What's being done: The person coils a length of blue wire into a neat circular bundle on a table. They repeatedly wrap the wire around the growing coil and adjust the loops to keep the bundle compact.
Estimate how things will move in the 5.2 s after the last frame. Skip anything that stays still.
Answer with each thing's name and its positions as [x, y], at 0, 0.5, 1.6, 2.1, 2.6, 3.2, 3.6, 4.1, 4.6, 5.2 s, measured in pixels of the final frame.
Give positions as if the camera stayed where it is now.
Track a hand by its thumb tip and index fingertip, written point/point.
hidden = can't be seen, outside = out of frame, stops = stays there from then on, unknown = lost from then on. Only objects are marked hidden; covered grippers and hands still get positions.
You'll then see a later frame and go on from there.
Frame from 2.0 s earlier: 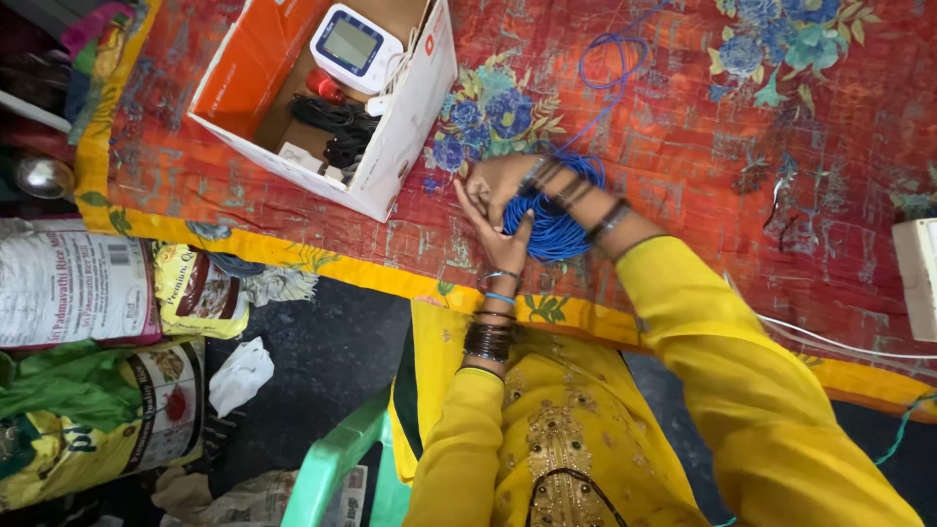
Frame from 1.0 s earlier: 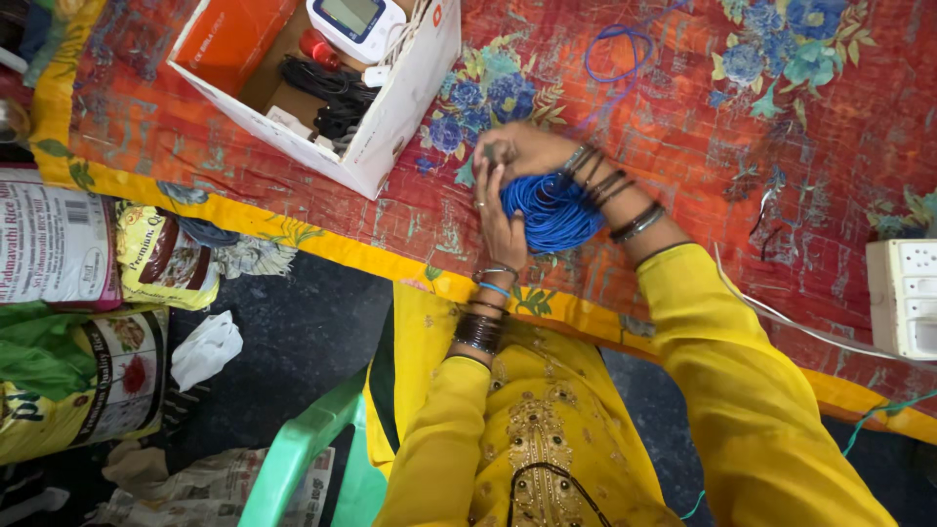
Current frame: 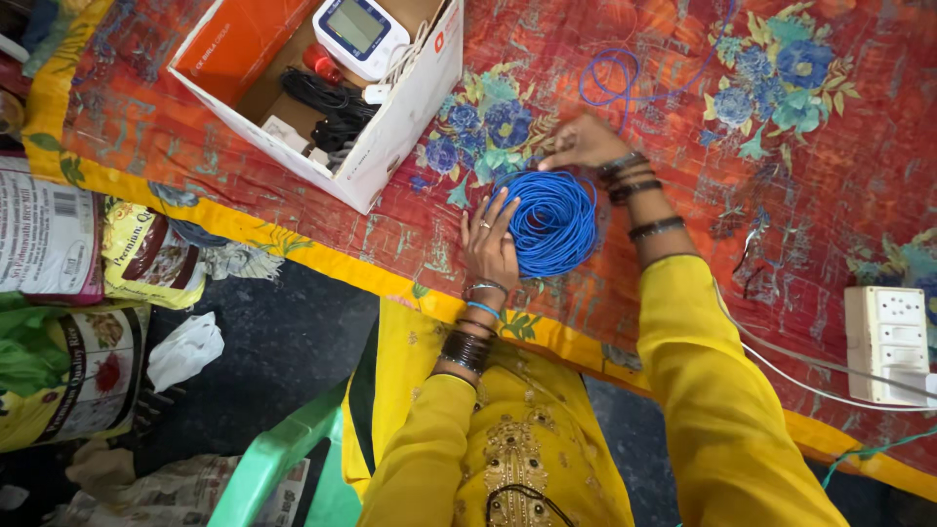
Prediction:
round coil of blue wire: [546, 222] [545, 223] [534, 234] [531, 230] [524, 232] [521, 234] [519, 230] [520, 230] [521, 222] [516, 220]
left hand: [506, 234]/[518, 199] [506, 235]/[515, 199] [549, 221]/[557, 147] [549, 210]/[544, 154] [500, 199]/[479, 181] [528, 220]/[542, 166] [529, 225]/[540, 172] [531, 224]/[539, 172] [512, 221]/[492, 173] [533, 214]/[532, 133]
right hand: [544, 168]/[565, 161] [601, 211]/[600, 212] [547, 215]/[536, 183] [546, 201]/[553, 171] [572, 204]/[571, 198] [535, 239]/[569, 202] [535, 239]/[568, 201] [537, 239]/[568, 200] [535, 214]/[527, 170] [532, 201]/[522, 169]

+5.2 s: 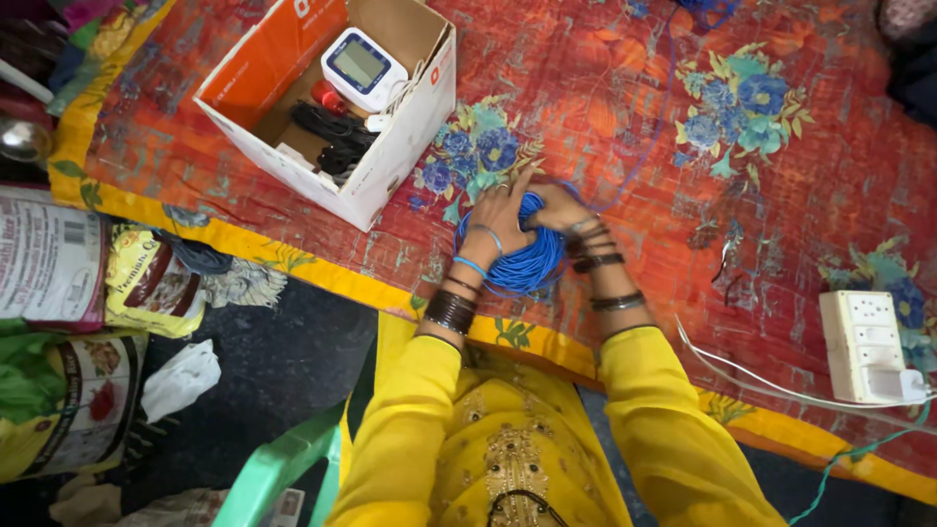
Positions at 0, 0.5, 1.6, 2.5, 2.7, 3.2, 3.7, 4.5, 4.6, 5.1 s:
left hand: [533, 235]/[529, 160] [529, 224]/[523, 186] [523, 225]/[518, 189] [523, 219]/[516, 186] [523, 218]/[516, 184] [525, 220]/[517, 187] [525, 218]/[516, 184] [523, 217]/[514, 185] [521, 216]/[513, 184] [512, 223]/[472, 204]
right hand: [531, 224]/[520, 194] [570, 200]/[577, 176] [726, 188]/[714, 185] [633, 217]/[637, 187] [594, 200]/[613, 155] [594, 211]/[600, 203] [565, 196]/[566, 182] [547, 258]/[569, 248] [542, 251]/[576, 241] [536, 216]/[546, 186]

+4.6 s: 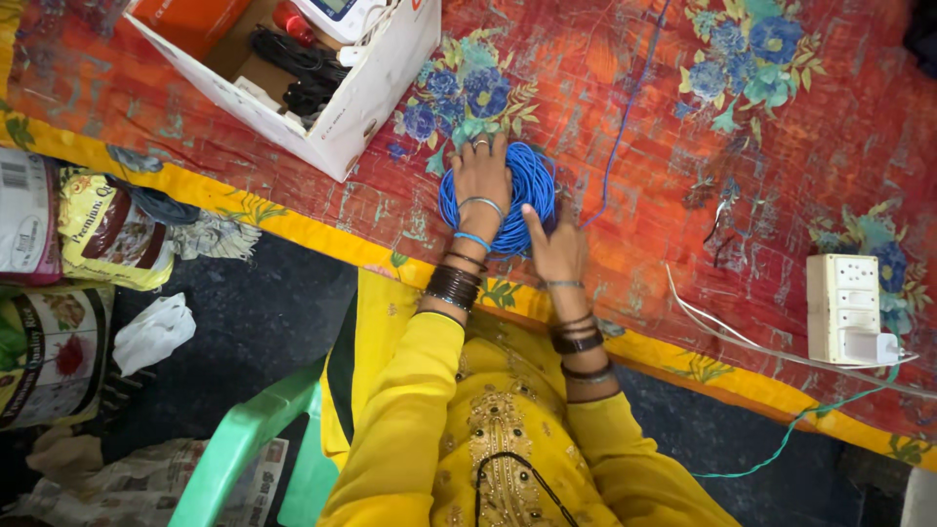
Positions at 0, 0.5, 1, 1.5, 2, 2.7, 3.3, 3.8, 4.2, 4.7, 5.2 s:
round coil of blue wire: [502, 196] [504, 185] [504, 198] [505, 203] [508, 206] [510, 208] [517, 206] [508, 220] [514, 224] [644, 218] [668, 221]
left hand: [505, 170]/[498, 133] [495, 177]/[453, 154] [509, 184]/[526, 92] [507, 189]/[503, 149] [508, 181]/[499, 151] [500, 183]/[486, 155] [495, 187]/[475, 162] [485, 208]/[472, 186] [501, 220]/[491, 191] [553, 181]/[559, 176] [553, 161]/[560, 176]
right hand: [525, 209]/[561, 199] [521, 170]/[533, 138] [503, 167]/[491, 140] [511, 147]/[531, 154] [539, 141]/[549, 150] [552, 174]/[576, 201] [517, 217]/[548, 174] [518, 235]/[520, 186] [524, 239]/[536, 191] [640, 230]/[627, 206] [663, 243]/[653, 217]

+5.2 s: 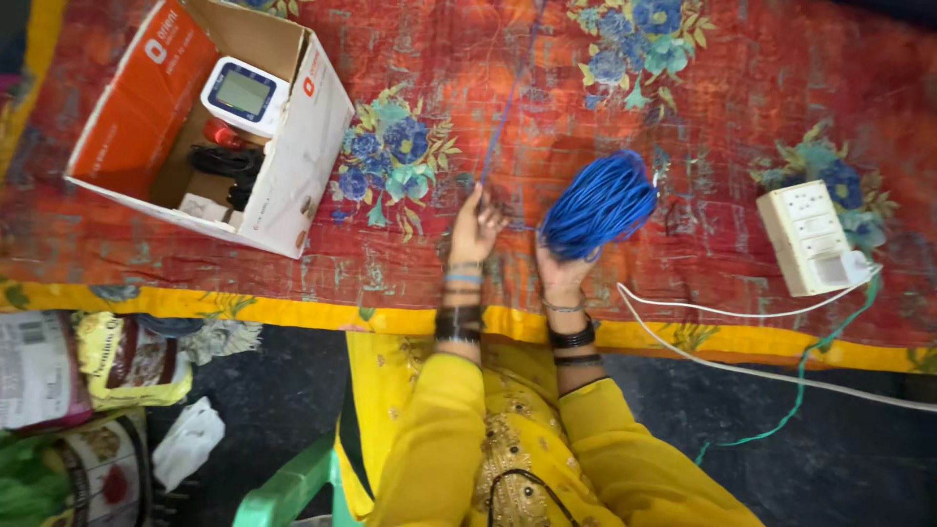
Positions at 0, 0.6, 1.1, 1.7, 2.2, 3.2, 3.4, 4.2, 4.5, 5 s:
round coil of blue wire: [599, 205] [545, 210] [503, 234] [496, 245] [449, 210] [458, 208] [452, 209] [444, 220] [444, 215] [451, 212]
loose two-lobed hank of blue wire: hidden hidden hidden [491, 14] [502, 5] outside outside [522, 3] outside outside
left hand: [475, 184]/[485, 196] [457, 228]/[463, 230] [455, 237]/[456, 212] [470, 229]/[463, 216] [432, 217]/[409, 213] [417, 208]/[413, 208] [432, 214]/[410, 216] [471, 270]/[442, 254] [413, 230]/[406, 244] [460, 177]/[439, 146]
right hand: [601, 226]/[585, 205] [555, 223]/[578, 195] [512, 240]/[529, 190] [495, 211]/[504, 199] [479, 179]/[502, 152] [481, 219]/[493, 173] [478, 219]/[481, 171] [462, 202]/[452, 147] [441, 222]/[509, 172] [465, 227]/[483, 180]

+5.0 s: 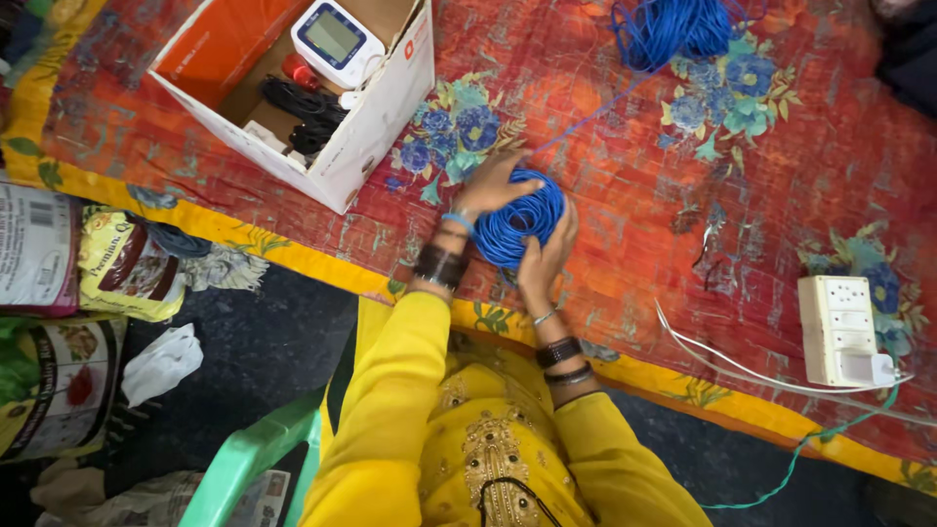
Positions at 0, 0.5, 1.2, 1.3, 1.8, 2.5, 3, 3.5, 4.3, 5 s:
round coil of blue wire: [520, 218] [519, 227] [507, 228] [507, 230] [509, 229] [513, 226] [500, 224] [511, 223] [514, 234] [522, 239]
loose two-lobed hank of blue wire: [674, 28] [663, 55] [661, 53] [660, 57] [651, 56] [635, 72] [629, 76] [613, 87] [602, 103] [598, 111]
left hand: [539, 187]/[525, 150] [507, 229]/[469, 199] [509, 246]/[458, 210] [510, 237]/[460, 201] [518, 177]/[507, 155] [481, 218]/[469, 188] [512, 210]/[513, 161] [495, 231]/[455, 192] [492, 240]/[463, 212] [518, 192]/[511, 192]
right hand: [531, 237]/[564, 197] [541, 210]/[524, 171] [518, 234]/[554, 193] [519, 235]/[550, 191] [520, 228]/[529, 176] [509, 226]/[560, 186] [520, 236]/[537, 188] [516, 201]/[498, 168] [524, 220]/[526, 184] [530, 246]/[579, 225]

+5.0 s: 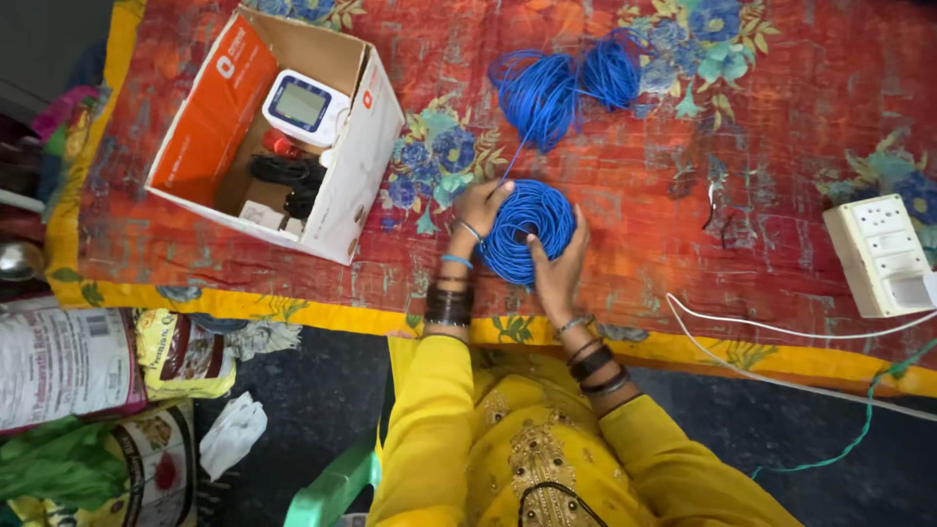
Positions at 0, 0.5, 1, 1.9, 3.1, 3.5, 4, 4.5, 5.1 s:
round coil of blue wire: [526, 231] [520, 231] [532, 245] [527, 243] [527, 248] [526, 253] [525, 252] [515, 257] [512, 258]
loose two-lobed hank of blue wire: [568, 91] [543, 105] [545, 111] [542, 110] stops
left hand: [511, 188]/[506, 188] [475, 233]/[475, 219] [481, 220]/[476, 210] [475, 227]/[483, 233] [473, 225]/[469, 230] [531, 204]/[503, 192] [508, 212]/[494, 207] [490, 232]/[476, 212] [503, 190]/[489, 165]
right hand: [533, 236]/[576, 205] [541, 228]/[529, 183] [541, 224]/[519, 199] [541, 226]/[520, 195] [544, 232]/[523, 199] [544, 233]/[523, 204] [527, 230]/[555, 173] [526, 233]/[538, 208] [520, 233]/[531, 206]

